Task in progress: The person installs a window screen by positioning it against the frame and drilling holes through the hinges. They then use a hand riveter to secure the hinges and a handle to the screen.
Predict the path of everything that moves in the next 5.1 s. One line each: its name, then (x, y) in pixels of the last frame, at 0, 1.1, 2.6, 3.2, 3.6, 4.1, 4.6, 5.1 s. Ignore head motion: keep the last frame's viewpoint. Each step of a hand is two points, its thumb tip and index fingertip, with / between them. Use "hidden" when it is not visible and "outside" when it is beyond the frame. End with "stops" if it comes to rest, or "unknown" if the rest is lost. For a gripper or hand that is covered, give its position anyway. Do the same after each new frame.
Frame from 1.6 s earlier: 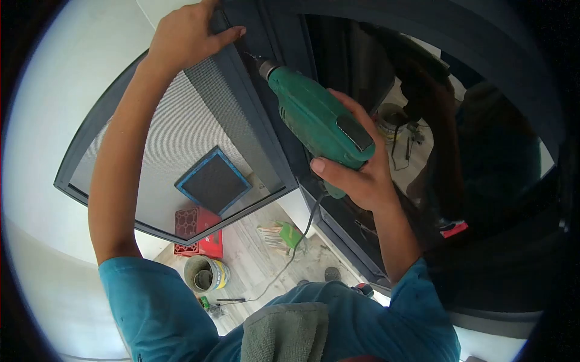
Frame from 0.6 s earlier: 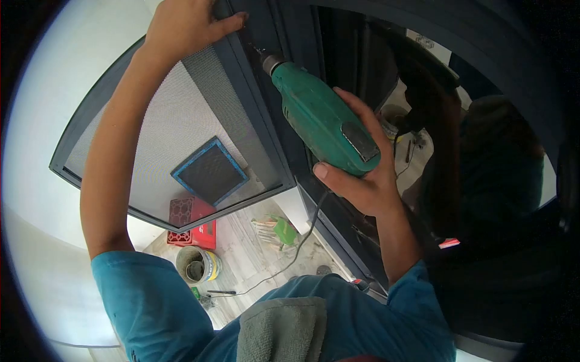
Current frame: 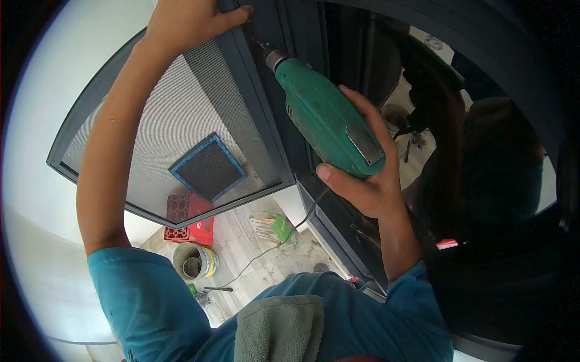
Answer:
green corded electric drill: (326, 116) (330, 168) hidden (192, 337) (188, 342) (186, 352) outside outside
small silver blind rivet: hidden hidden hidden hidden (184, 295) (109, 318) (106, 348) hidden
small silver blind rivet: hidden hidden hidden hidden (184, 295) (108, 319) hidden hidden
left hand: (240, 12)/outside (118, 83)/(94, 75) (193, 356)/(196, 353) (196, 352)/(198, 348) (190, 354)/(193, 351) (183, 359)/(186, 356) outside outside
right hand: (324, 173)/(342, 92) (338, 233)/(338, 154) (190, 298)/(190, 299) (193, 297)/(193, 295) (183, 294)/(184, 294) (109, 314)/(112, 317) (110, 350)/(107, 349) (286, 315)/(289, 312)

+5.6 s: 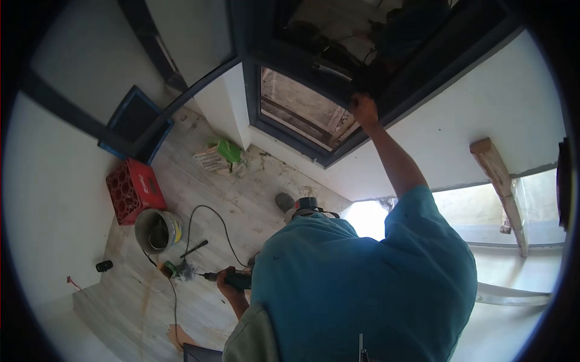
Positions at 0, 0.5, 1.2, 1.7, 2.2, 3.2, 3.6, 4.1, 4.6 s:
green corded electric drill: (236, 280) (219, 247) (275, 118) (260, 137) (251, 156) (260, 169) (259, 166) (244, 166) (214, 205)
silver hand riveter with black grips: (339, 74) (305, 100) (298, 103) (276, 129) (263, 143) (283, 149) (287, 143) (265, 160) (240, 180)
small silver blind rivet: hidden hidden hidden hidden hidden hidden hidden (247, 112) (183, 145)
left hand: (223, 272)/(226, 270) (216, 231)/(218, 225) (272, 100)/(274, 94) (253, 117)/(266, 116) (239, 144)/(259, 134) (269, 168)/(266, 145) (267, 167)/(268, 144) (254, 168)/(252, 151) (226, 207)/(221, 180)
right hand: (353, 101)/(352, 97) (307, 110)/(309, 104) (295, 92)/(295, 87) (273, 112)/(274, 106) (263, 116)/(261, 107) (263, 128)/(267, 130) (270, 126)/(270, 128) (246, 117)/(240, 111) (186, 147)/(179, 138)

